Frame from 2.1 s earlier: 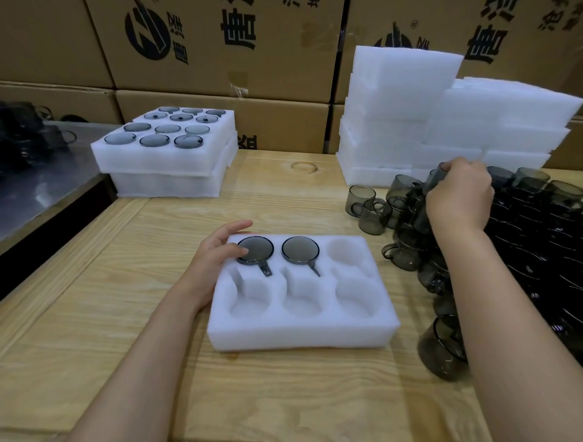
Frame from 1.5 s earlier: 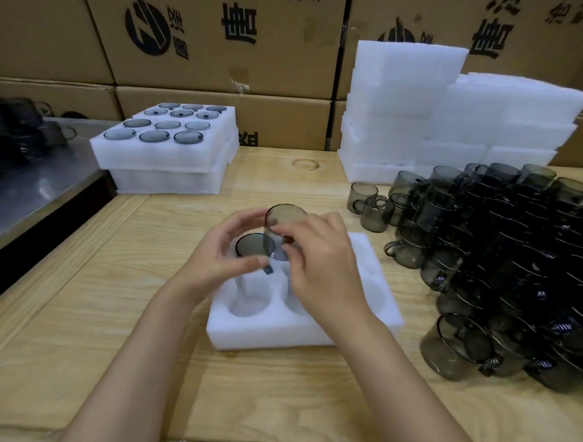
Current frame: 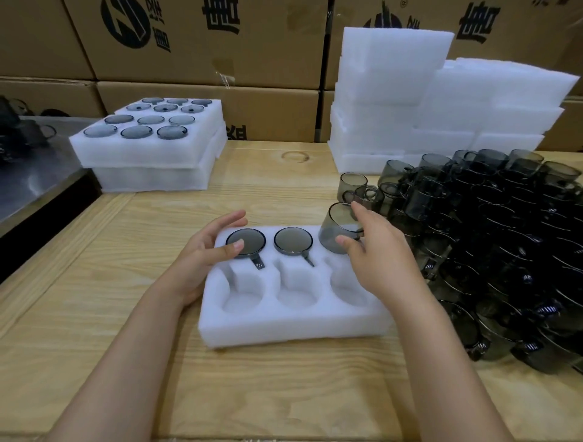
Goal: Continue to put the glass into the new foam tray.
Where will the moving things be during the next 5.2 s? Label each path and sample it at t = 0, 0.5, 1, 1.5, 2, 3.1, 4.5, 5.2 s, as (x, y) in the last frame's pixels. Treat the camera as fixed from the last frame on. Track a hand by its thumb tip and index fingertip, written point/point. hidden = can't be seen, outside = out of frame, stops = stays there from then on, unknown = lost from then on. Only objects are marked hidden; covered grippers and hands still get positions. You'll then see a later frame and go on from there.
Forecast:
smoked glass mug: (341, 227) (336, 222) (340, 234) (330, 238) (339, 237) stops
smoked glass mug: (453, 328) (453, 328) (453, 328) (453, 328) (437, 328) (356, 234) (359, 279) (355, 282)
left hand: (241, 247)/(246, 213) (242, 245)/(245, 213) (243, 246)/(247, 214) (242, 246)/(247, 213) (243, 245)/(246, 214) (336, 261)/(344, 181) (340, 264)/(336, 257) (337, 282)/(345, 229)
right hand: (341, 231)/(353, 195) (322, 222)/(333, 188) (330, 247)/(327, 211) (306, 246)/(321, 212) (413, 331)/(442, 331) (337, 248)/(342, 243) (347, 259)/(328, 248) (345, 245)/(337, 234)

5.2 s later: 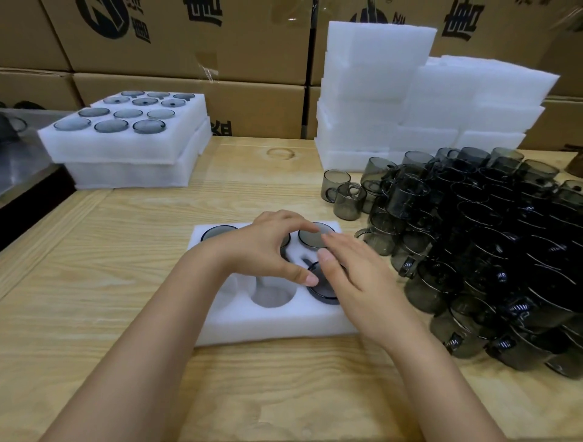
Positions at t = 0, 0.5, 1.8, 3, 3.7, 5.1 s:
smoked glass mug: (405, 197) (404, 193) (275, 261) (263, 285) (264, 288) (255, 290)
smoked glass mug: (382, 235) (382, 235) (382, 235) (382, 235) (382, 235) (229, 217)
left hand: (314, 281)/(324, 227) (316, 278)/(322, 226) (258, 235)/(276, 232) (261, 274)/(270, 219) (214, 232)/(216, 208) (236, 246)/(230, 189)
right hand: (320, 244)/(315, 232) (389, 206)/(402, 186) (263, 277)/(277, 226) (221, 330)/(261, 229) (230, 342)/(266, 242) (231, 223)/(221, 215)

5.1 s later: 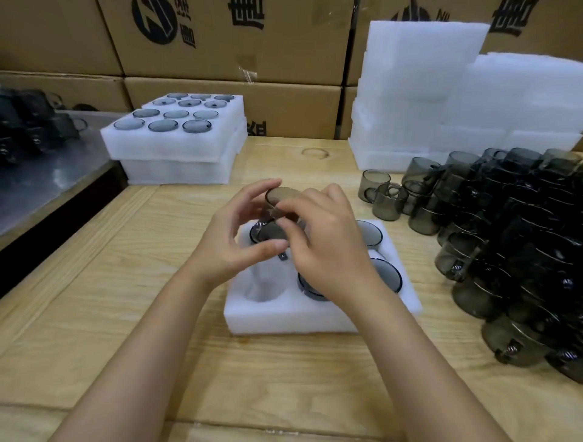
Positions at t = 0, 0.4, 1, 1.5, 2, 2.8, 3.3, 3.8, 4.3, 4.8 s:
white foam tray: (319, 277) (319, 277) (319, 277) (319, 277) (319, 277) (319, 277) (319, 277) (319, 277) (317, 272) (254, 243)
smoked glass mug: (367, 234) (367, 234) (367, 234) (367, 234) (367, 234) (367, 234) (367, 234) (367, 234) (365, 234) (303, 207)
smoked glass mug: (383, 276) (383, 276) (383, 276) (383, 276) (383, 276) (383, 276) (383, 276) (381, 278) (379, 279) (306, 241)
smoked glass mug: (314, 283) (314, 283) (314, 283) (314, 283) (314, 283) (314, 283) (314, 283) (314, 283) (319, 276) (256, 240)
smoked glass mug: (283, 211) (269, 224) (276, 248) (265, 263) (263, 270) hidden hidden (267, 276) (259, 278) (205, 246)
left hand: (290, 239)/(282, 185) (274, 256)/(272, 214) (258, 234)/(273, 222) (252, 244)/(261, 235) (253, 249)/(266, 245) (223, 229)/(228, 208) (218, 212)/(234, 210) (240, 221)/(251, 217) (383, 318)/(353, 240) (308, 289)/(284, 261)
right hand: (286, 218)/(275, 210) (286, 237)/(277, 191) (257, 264)/(275, 218) (242, 284)/(249, 229) (236, 293)/(244, 239) (195, 256)/(217, 225) (207, 249)/(227, 221) (331, 219)/(333, 213) (387, 250)/(382, 235) (356, 250)/(339, 257)

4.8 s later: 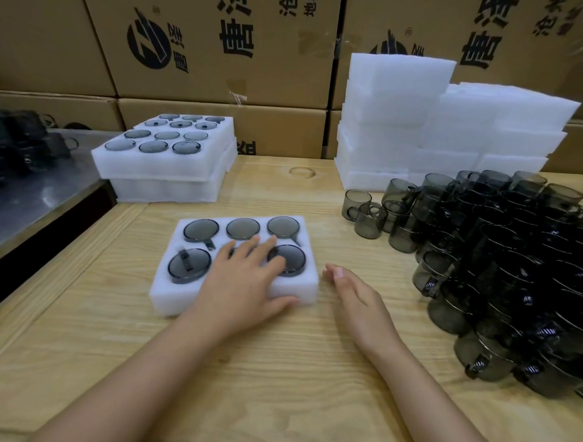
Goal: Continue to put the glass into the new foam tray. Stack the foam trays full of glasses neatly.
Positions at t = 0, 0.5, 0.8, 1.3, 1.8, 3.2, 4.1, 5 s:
white foam tray: (237, 262) (136, 231) (130, 216) (135, 209) stops
smoked glass mug: (283, 228) (192, 203) (183, 191) (185, 186) stops
smoked glass mug: (287, 261) (180, 228) (166, 215) (169, 207) stops
smoked glass mug: (238, 261) hidden hidden hidden (131, 206) stops
smoked glass mug: (189, 265) (88, 231) (84, 213) (92, 206) stops
white foam tray: (401, 75) (401, 75) (401, 75) (401, 75) (401, 75) (318, 128) (302, 287) (310, 279)
smoked glass mug: (434, 272) (434, 272) (434, 272) (434, 272) (434, 272) (434, 272) (434, 272) (395, 236)
left hand: (289, 307)/(267, 279) (204, 249)/(170, 245) (179, 236)/(165, 212) (185, 221)/(167, 204) (276, 265)/(277, 257) (244, 236)/(252, 234) (242, 263)/(242, 225) (243, 267)/(247, 231)
right hand: (335, 269)/(319, 275) (327, 275)/(316, 290) (324, 277)/(314, 283) (323, 281)/(314, 279) (319, 273)/(311, 279) (372, 196)/(371, 172) (405, 251)/(414, 237) (392, 218)/(397, 235)

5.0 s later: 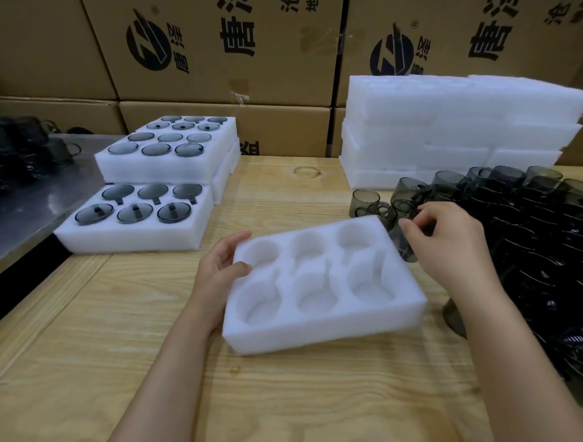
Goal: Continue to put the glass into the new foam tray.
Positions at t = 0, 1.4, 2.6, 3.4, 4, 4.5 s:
white foam tray: (321, 284) (321, 299) stops
smoked glass mug: (409, 239) (365, 261) (366, 267) (363, 261) stops
smoked glass mug: (409, 194) (409, 194) (409, 194) (404, 193) (307, 225) (266, 238)
left hand: (251, 273)/(254, 235) (259, 274)/(262, 242) (258, 272)/(264, 241) (261, 272)/(265, 241) (285, 264)/(273, 217) (267, 255)/(258, 233)
right hand: (404, 220)/(410, 238) (338, 251)/(345, 233) (316, 223)/(340, 262) (409, 201)/(412, 182) (298, 225)/(306, 230) (277, 240)/(273, 200)

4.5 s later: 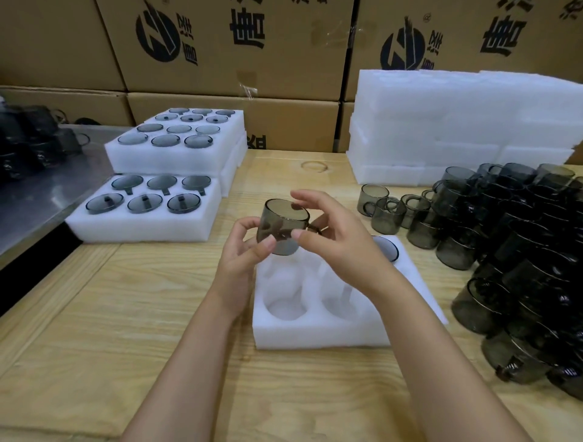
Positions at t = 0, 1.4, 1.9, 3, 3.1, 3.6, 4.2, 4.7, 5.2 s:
smoked glass mug: (282, 227) (338, 245) (337, 255) stops
smoked glass mug: (388, 215) (388, 215) (388, 215) (374, 220) (373, 218) (265, 225) (293, 239) (296, 239) (301, 251)
left hand: (279, 246)/(269, 225) (281, 270)/(291, 236) (280, 271)/(290, 234) (275, 273)/(285, 233) (279, 270)/(285, 233) (287, 240)/(276, 227) (303, 264)/(289, 227) (283, 233)/(293, 226) (290, 263)/(292, 230)
right hand: (290, 230)/(286, 191) (318, 233)/(338, 218) (292, 213)/(308, 207) (377, 217)/(381, 219) (377, 208)/(381, 218) (267, 216)/(272, 226) (273, 224)/(288, 205) (274, 227)/(290, 207) (281, 255)/(292, 227)

